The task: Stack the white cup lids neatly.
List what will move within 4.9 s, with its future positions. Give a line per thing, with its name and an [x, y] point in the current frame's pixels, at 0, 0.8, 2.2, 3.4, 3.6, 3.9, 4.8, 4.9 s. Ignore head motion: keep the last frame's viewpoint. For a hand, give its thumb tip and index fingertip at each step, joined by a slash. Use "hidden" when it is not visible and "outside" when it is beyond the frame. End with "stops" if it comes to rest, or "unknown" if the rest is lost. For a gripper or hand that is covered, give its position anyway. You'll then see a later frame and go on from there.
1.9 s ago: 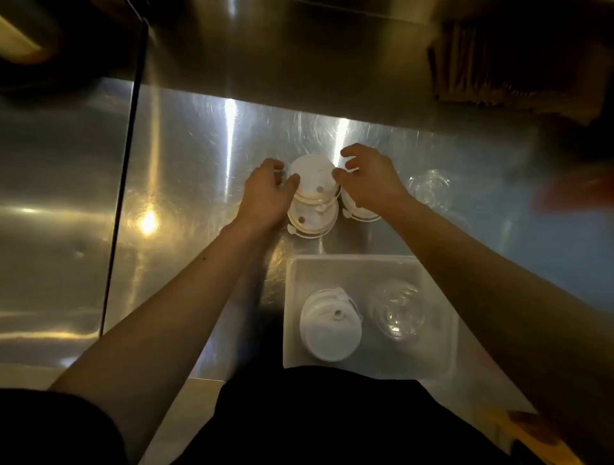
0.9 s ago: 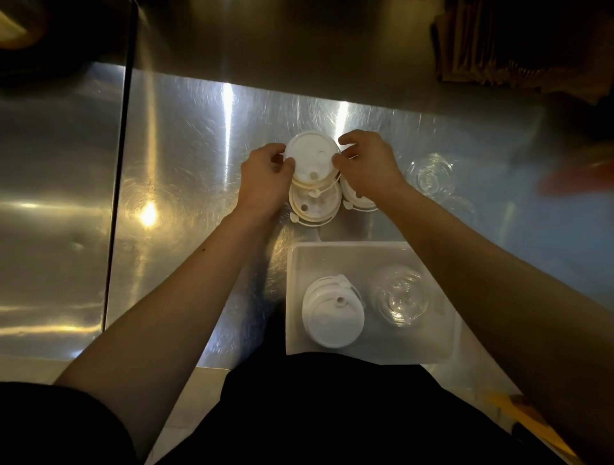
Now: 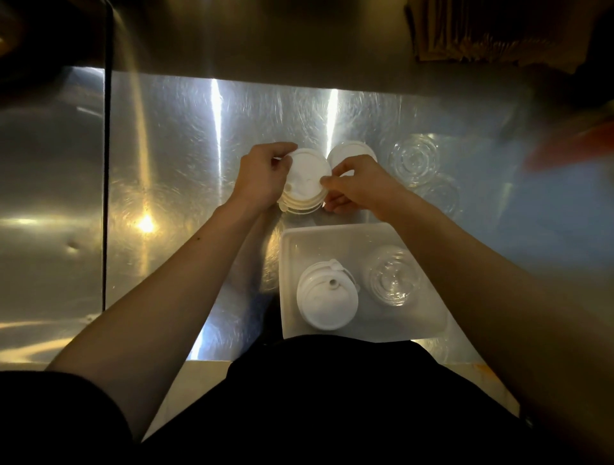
white cup lid: [304, 174] [306, 186] [288, 185] [287, 180] [288, 176] [306, 169] [359, 153] [361, 157]
white cup lid: [302, 190] [302, 190] [291, 194] [289, 188] [290, 186] [307, 179] hidden hidden
left hand: [287, 158]/[293, 144] [291, 170]/[295, 156] [272, 184]/[264, 167] [269, 184]/[265, 169] [268, 179]/[266, 164] [286, 167]/[279, 152] [343, 145]/[338, 133] [344, 149]/[341, 136]
right hand: [321, 182]/[330, 180] [323, 196]/[331, 192] [310, 172]/[306, 168] [303, 182]/[306, 173] [306, 178]/[310, 167] [326, 173]/[331, 162] [380, 163]/[385, 156] [381, 166]/[386, 159]

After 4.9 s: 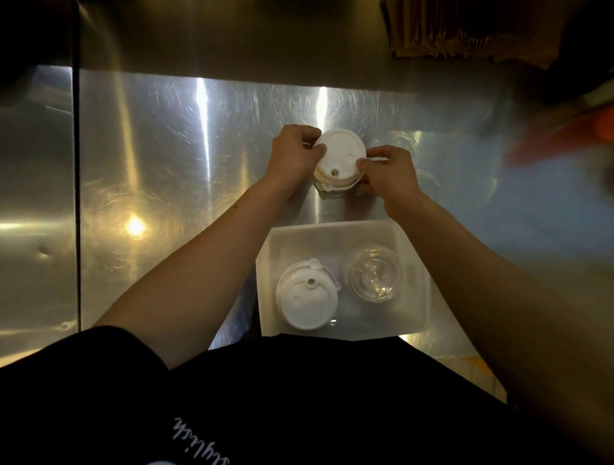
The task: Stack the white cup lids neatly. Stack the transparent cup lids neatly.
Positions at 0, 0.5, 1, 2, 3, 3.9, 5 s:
white cup lid: [340, 154] [338, 158] [336, 158] [330, 160] [324, 157] stops
transparent cup lid: [417, 194] [417, 194] [417, 194] [417, 194] [417, 194] [423, 202] [395, 163]
left hand: [322, 146]/[319, 134] [320, 148]/[322, 138] [319, 146]/[322, 138] [312, 147]/[316, 129] [385, 196]/[395, 204] [410, 198]/[418, 192] [392, 151]/[381, 136]
right hand: [360, 163]/[365, 156] [358, 166]/[362, 160] [354, 168]/[360, 163] [346, 172]/[354, 176] [445, 186]/[449, 171] [449, 207]/[449, 192] [422, 168]/[425, 162]

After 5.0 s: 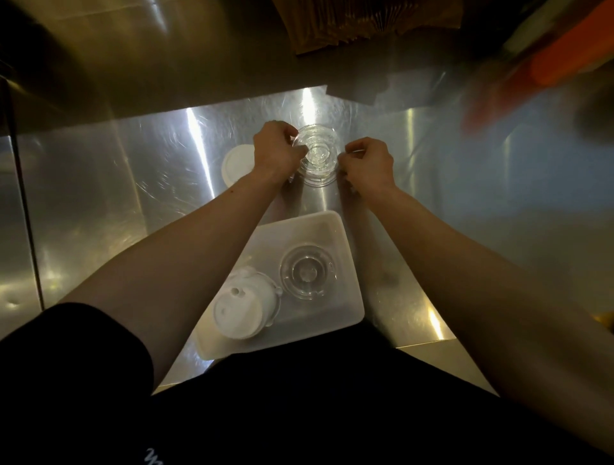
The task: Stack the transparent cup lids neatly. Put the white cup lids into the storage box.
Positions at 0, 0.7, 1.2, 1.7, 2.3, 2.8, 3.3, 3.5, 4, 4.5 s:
left hand: [306, 147]/[295, 135] [303, 153]/[296, 138] [303, 153]/[296, 137] [296, 139]/[286, 128] [226, 148]/[211, 133] [220, 167]/[211, 155] [224, 163]/[217, 160] [225, 170]/[223, 173] [221, 167]/[218, 168] [216, 174]/[212, 169]
right hand: [341, 158]/[344, 151] [347, 159]/[346, 151] [345, 161]/[345, 152] [342, 162]/[343, 150] [284, 169]/[290, 154] [264, 175]/[277, 163] [265, 176]/[279, 171] [265, 175]/[274, 169] [263, 166]/[270, 154] [267, 167]/[276, 151]

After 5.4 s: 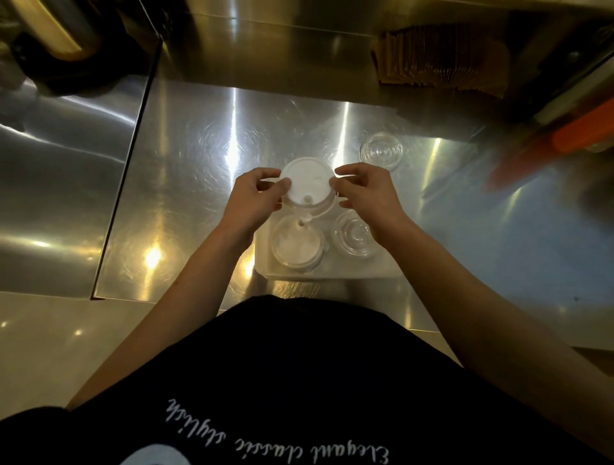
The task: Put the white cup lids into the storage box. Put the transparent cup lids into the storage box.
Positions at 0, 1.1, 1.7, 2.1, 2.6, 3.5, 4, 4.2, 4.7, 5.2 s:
white cup lid: [308, 181] [299, 235] stops
white cup lid: [309, 194] [300, 247] [301, 247] [300, 248] [301, 247] hidden hidden hidden hidden hidden
left hand: [287, 180]/[282, 174] [282, 235]/[275, 225] [285, 234]/[276, 226] [286, 233]/[273, 210] [290, 218]/[281, 199] [361, 151]/[356, 127] [374, 141]/[370, 122] [376, 146]/[372, 128] [375, 150]/[373, 132] [371, 145]/[368, 121]
right hand: [333, 180]/[336, 172] [316, 234]/[320, 223] [314, 233]/[322, 220] [316, 228]/[323, 216] [322, 219]/[328, 205] [388, 156]/[395, 142] [394, 147]/[404, 134] [395, 148]/[404, 137] [395, 153]/[401, 146] [394, 154]/[398, 147]

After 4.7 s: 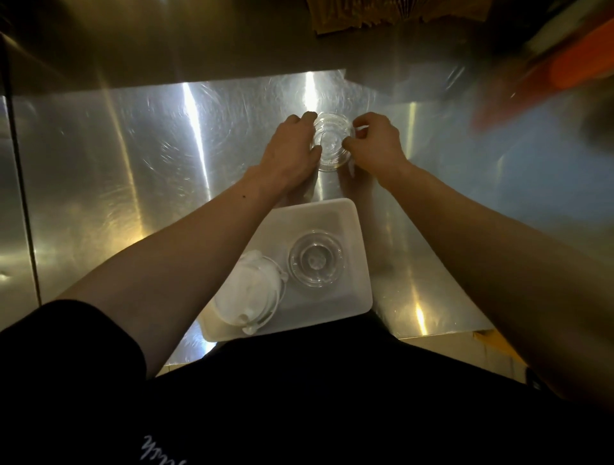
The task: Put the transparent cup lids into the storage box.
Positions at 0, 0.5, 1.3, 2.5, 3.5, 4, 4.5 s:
transparent cup lid: [330, 140] [323, 141] [319, 138] [319, 227] [317, 252] [317, 254] [317, 257]
transparent cup lid: [330, 144] [323, 146] [319, 143] [319, 235] [316, 260] [317, 262] [316, 266]
left hand: [320, 147]/[314, 120] [312, 145]/[303, 110] [293, 138]/[292, 113] [288, 212]/[297, 193] [294, 241]/[310, 217] [295, 243]/[310, 222] [303, 242]/[312, 223]
right hand: [347, 141]/[355, 126] [345, 147]/[350, 132] [347, 148]/[348, 129] [349, 245]/[352, 224] [322, 286]/[334, 252] [324, 286]/[335, 266] [332, 278]/[339, 261]

